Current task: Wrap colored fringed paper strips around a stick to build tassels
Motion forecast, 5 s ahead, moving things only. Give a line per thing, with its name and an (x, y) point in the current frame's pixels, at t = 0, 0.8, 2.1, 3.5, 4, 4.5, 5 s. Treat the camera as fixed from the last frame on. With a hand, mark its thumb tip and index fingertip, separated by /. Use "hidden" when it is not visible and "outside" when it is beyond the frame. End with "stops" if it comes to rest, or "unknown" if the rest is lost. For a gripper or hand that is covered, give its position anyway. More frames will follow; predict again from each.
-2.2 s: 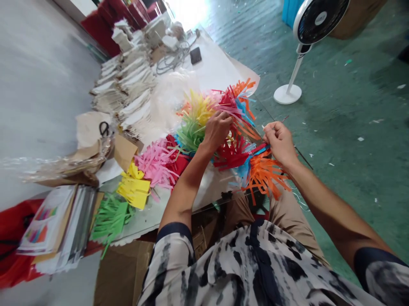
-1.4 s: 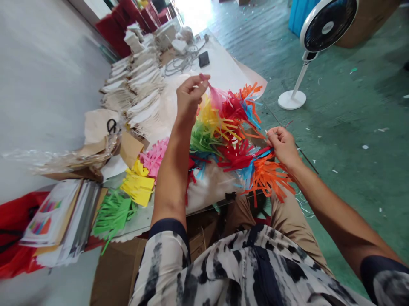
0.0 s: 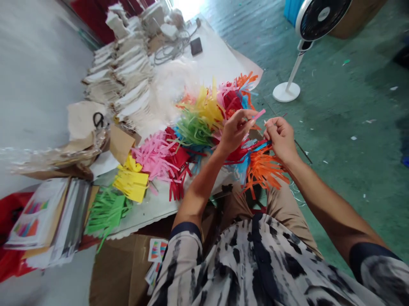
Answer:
pink paper tassel: (242, 129) (244, 134) (243, 139) (246, 139) (249, 139) (242, 151) (235, 155)
left hand: (259, 120)/(258, 117) (259, 128)/(256, 129) (252, 126)/(245, 127) (253, 127)/(248, 129) (257, 115)/(254, 120) (264, 158)/(252, 154) (222, 129)/(222, 133)
right hand: (265, 119)/(266, 127) (269, 116)/(267, 125) (253, 127)/(251, 129) (253, 127)/(254, 131) (258, 121)/(253, 123) (266, 117)/(261, 124) (261, 118)/(257, 125)

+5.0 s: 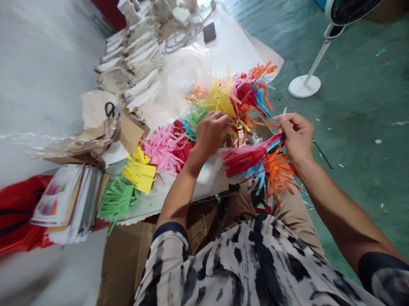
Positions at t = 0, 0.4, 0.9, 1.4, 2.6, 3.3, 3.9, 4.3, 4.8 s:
pink paper tassel: (246, 154) (244, 155) (244, 157) (243, 157) (254, 156) (249, 158) (246, 162) stops
yellow paper tassel: (220, 99) (218, 101) (203, 92) (204, 87) (238, 131) (253, 140) stops
left hand: (233, 124)/(233, 129) (249, 117)/(244, 121) (162, 53)/(178, 60) (186, 32)/(198, 39) (272, 116)/(273, 119) (275, 117)/(264, 128) (264, 111)/(257, 124) (263, 109)/(255, 124) (265, 117)/(257, 128)
right hand: (279, 115)/(274, 122) (275, 117)/(270, 124) (273, 116)/(268, 123) (272, 114)/(267, 123) (277, 113)/(270, 117) (273, 114)/(269, 121) (261, 120)/(269, 131) (258, 125)/(266, 134) (258, 125)/(266, 132)

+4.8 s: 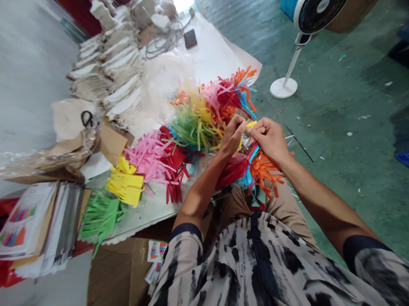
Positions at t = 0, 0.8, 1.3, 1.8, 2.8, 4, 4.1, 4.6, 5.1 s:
yellow paper tassel: (240, 141) (236, 145) (238, 142) (237, 135) (241, 140) (236, 144) stops
left hand: (248, 119)/(243, 129) (253, 125)/(250, 124) (255, 120)/(253, 123) (254, 120)/(255, 119) (251, 134)/(250, 134) (246, 128)/(241, 133) (244, 127)/(241, 132) (240, 121)/(237, 126) (244, 126)/(241, 129)
right hand: (243, 127)/(251, 133) (244, 131)/(250, 130) (248, 126)/(250, 129) (244, 132)/(251, 131) (253, 121)/(250, 125) (248, 124)/(245, 122) (247, 124)/(243, 122) (248, 119)/(247, 134) (240, 127)/(243, 140)

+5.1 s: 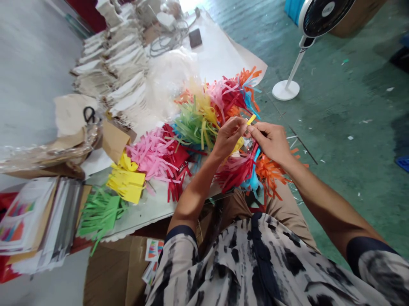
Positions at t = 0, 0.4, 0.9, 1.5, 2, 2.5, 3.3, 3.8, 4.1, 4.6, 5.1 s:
bunch of multicolored paper tassels on a white string: (253, 169) (255, 171) (255, 173) (256, 167) (260, 164) (263, 164) (257, 164) (251, 167) (254, 169) stops
pink paper tassel: (235, 166) (235, 169) (235, 171) (238, 168) (242, 165) (244, 163) (237, 166) hidden hidden hidden hidden
yellow paper tassel: (238, 143) (239, 141) (237, 137) (244, 149) (241, 150) (244, 147) (238, 150) (237, 150) (244, 147) stops
light green paper tassel: (195, 126) (195, 126) (195, 126) (195, 126) (195, 126) (195, 128) (167, 144) (213, 144) (235, 144) (238, 145) (238, 147)
left hand: (250, 126)/(246, 129) (249, 131)/(246, 134) (252, 125)/(242, 136) (256, 123)/(253, 132) (187, 129)/(190, 124) (212, 144)/(216, 145) (167, 124)/(164, 117) unknown
right hand: (246, 127)/(248, 140) (245, 130)/(254, 143) (241, 135)/(253, 138) (254, 122)/(258, 129) (264, 121)/(268, 123) (267, 116)/(272, 120) (255, 119)/(259, 123) (253, 118)/(255, 124) (256, 117)/(256, 124) (250, 121)/(251, 124) (247, 125)/(249, 128)

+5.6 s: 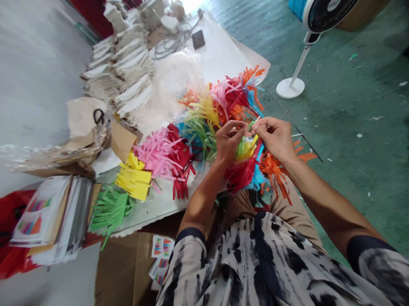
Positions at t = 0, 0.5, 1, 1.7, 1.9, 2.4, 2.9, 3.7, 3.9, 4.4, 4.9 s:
yellow paper tassel: (247, 150) (247, 151) (246, 153) (244, 156) (244, 157) (245, 158) (245, 158) (248, 158) stops
left hand: (250, 125)/(245, 128) (251, 130)/(245, 132) (255, 136)/(246, 135) (240, 122)/(239, 130) (240, 122)/(239, 131) (240, 127)/(238, 133) (242, 126)/(238, 134) (252, 133)/(247, 137) (252, 133)/(248, 134) stops
right hand: (249, 125)/(252, 130) (248, 125)/(252, 131) (247, 126)/(251, 132) (241, 133)/(246, 141) (241, 135)/(247, 143) (243, 135)/(246, 142) (241, 134)/(249, 143) (249, 128)/(253, 136) (248, 129)/(252, 136) (246, 133)/(249, 137) (245, 129)/(251, 136)

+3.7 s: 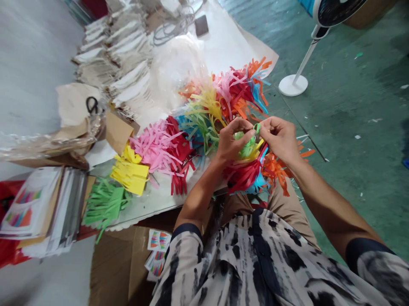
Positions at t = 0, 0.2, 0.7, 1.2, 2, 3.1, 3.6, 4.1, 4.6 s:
bunch of multicolored paper tassels on a white string: (258, 170) (258, 169) (260, 170) (261, 169) (262, 168) (262, 159) (260, 150) (248, 162) (252, 161)
pink paper tassel: hidden hidden hidden hidden hidden (247, 166) (247, 162) (231, 166) (238, 163)
yellow paper tassel: (251, 156) (252, 155) (252, 156) (253, 155) (255, 154) (255, 142) (252, 136) (239, 150) (244, 148)
light green paper tassel: (247, 144) (248, 145) (248, 146) (249, 145) (249, 147) (243, 142) (244, 138) (235, 144) (242, 140)
left hand: (258, 130)/(251, 133) (257, 129)/(252, 130) (256, 127)/(249, 132) (256, 126)/(249, 131) (251, 129)/(252, 129) (256, 95)/(256, 91) (262, 139)/(257, 140) (261, 133)/(246, 131) (270, 85)/(263, 89)
right hand: (254, 124)/(258, 133) (253, 125)/(256, 132) (251, 129)/(253, 134) (250, 125)/(256, 133) (253, 129)/(258, 133) (260, 109)/(257, 118) (268, 92)/(270, 103) (275, 124)/(272, 135) (275, 124)/(270, 135)

